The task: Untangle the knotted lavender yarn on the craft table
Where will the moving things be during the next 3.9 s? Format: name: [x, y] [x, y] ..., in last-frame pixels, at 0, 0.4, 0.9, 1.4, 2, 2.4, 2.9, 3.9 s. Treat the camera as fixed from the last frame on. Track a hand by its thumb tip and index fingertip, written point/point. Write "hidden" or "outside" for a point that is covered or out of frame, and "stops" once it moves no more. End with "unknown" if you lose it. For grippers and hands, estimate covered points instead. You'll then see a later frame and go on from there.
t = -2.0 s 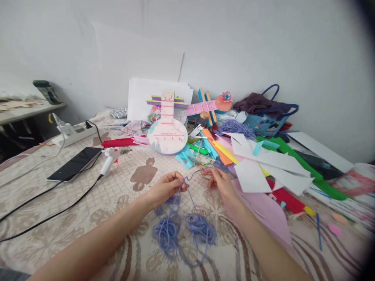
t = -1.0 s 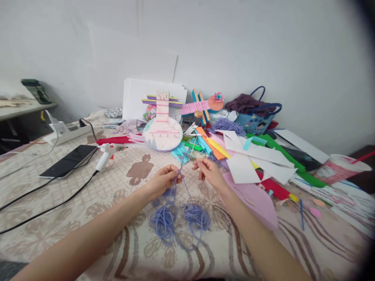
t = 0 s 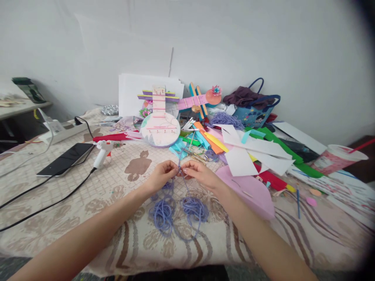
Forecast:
left hand: [181, 170]/[178, 172] [181, 171]/[179, 172] [183, 172]/[180, 174] [182, 173]/[181, 174] [181, 173]/[180, 175] [181, 173]/[180, 175] [180, 173]/[180, 175] [183, 182]/[182, 185]

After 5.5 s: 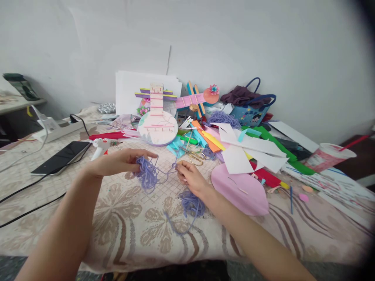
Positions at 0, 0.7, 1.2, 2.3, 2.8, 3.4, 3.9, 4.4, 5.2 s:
lavender yarn bundle: [148, 175] [165, 205] stops
lavender yarn bundle: hidden [160, 176] [160, 179] [138, 172] [136, 170] stops
left hand: [145, 164]/[150, 157] [166, 166]/[165, 168] [176, 166]/[173, 161] [156, 162]/[154, 168] [155, 156]/[155, 158] [176, 165]/[176, 170] [177, 168]/[175, 171] [176, 168]/[174, 172] [174, 170]/[173, 172]

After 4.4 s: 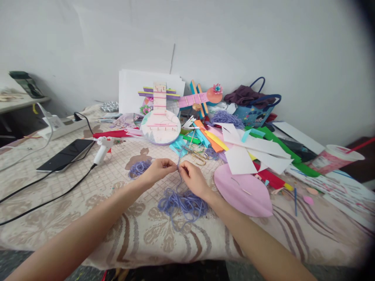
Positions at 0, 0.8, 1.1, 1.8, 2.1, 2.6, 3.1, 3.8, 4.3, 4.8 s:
lavender yarn bundle: [193, 205] [193, 205] [193, 205] [193, 205] [193, 205] [190, 198] [199, 160] [193, 186] [196, 197] [196, 197]
left hand: [179, 168]/[177, 171] [177, 169]/[176, 171] [178, 170]/[176, 171] [177, 167]/[175, 168] [177, 164]/[173, 167] [173, 160]/[169, 164] [174, 160]/[168, 163] [173, 159]/[169, 164] [178, 163]/[174, 167] [176, 166]/[174, 168]
right hand: [181, 169]/[181, 173] [181, 170]/[180, 174] [181, 170]/[180, 174] [179, 174]/[177, 176] [177, 178]/[173, 180] [194, 208]/[186, 196] [201, 162]/[198, 160] [198, 183]/[193, 185] [186, 173]/[182, 172] [180, 171]/[180, 171]

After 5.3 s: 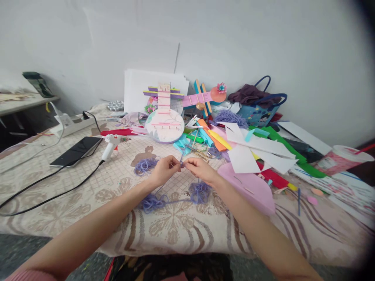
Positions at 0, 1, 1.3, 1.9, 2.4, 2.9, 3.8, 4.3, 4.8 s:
lavender yarn bundle: [152, 204] [152, 204] [152, 204] [152, 204] [152, 204] [152, 204] [152, 204] [152, 204] [160, 194]
lavender yarn bundle: [145, 166] [145, 166] [145, 166] [145, 166] [145, 166] [147, 167] [182, 199] [177, 201] [177, 201]
left hand: [180, 166]/[179, 167] [181, 166]/[180, 168] [181, 167]/[181, 168] [177, 164]/[176, 166] [186, 178]/[185, 181] [161, 158]/[165, 152] [184, 206]/[193, 198] [173, 174]/[170, 171] [160, 204]/[165, 196]
right hand: [184, 165]/[184, 169] [184, 167]/[185, 171] [184, 168]/[185, 172] [185, 169]/[184, 172] [184, 167]/[191, 170] [184, 165]/[188, 168] stops

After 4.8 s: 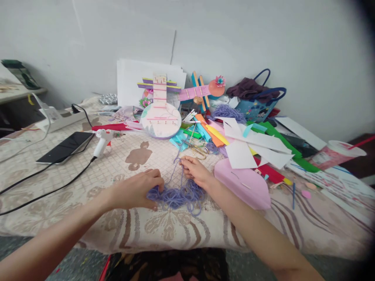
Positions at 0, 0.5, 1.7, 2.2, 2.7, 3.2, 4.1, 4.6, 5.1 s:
lavender yarn bundle: [155, 192] [141, 160] [137, 167] stops
lavender yarn bundle: [194, 192] [194, 192] [194, 192] [194, 192] [194, 192] [194, 192] [164, 184] [148, 203] [148, 203]
lavender yarn bundle: [175, 197] [175, 197] [175, 197] [175, 197] [175, 197] [175, 197] [175, 197] [182, 192] [197, 190]
left hand: [156, 201]/[161, 193] [138, 159]/[142, 162] [178, 162]/[177, 165] [177, 164]/[177, 165] [177, 162]/[175, 164] [176, 158]/[172, 162] [173, 155]/[170, 159] [172, 153]/[169, 158] [181, 163]/[178, 165]
right hand: [180, 161]/[184, 166] [180, 160]/[183, 164] [182, 163]/[181, 168] [181, 164]/[180, 169] [183, 163]/[181, 166] [174, 177]/[173, 179] [174, 181]/[170, 172] [191, 190]/[185, 194] [185, 165]/[181, 165]

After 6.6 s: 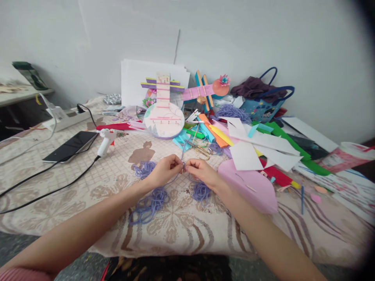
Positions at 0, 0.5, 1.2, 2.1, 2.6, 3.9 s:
lavender yarn bundle: [144, 169] [144, 169] [155, 177] [188, 195] [188, 202] [188, 202]
left hand: [183, 167]/[182, 168] [180, 164]/[178, 168] [174, 160]/[177, 158] [182, 193]/[191, 183] [177, 179]/[177, 177] [181, 168]/[181, 167]

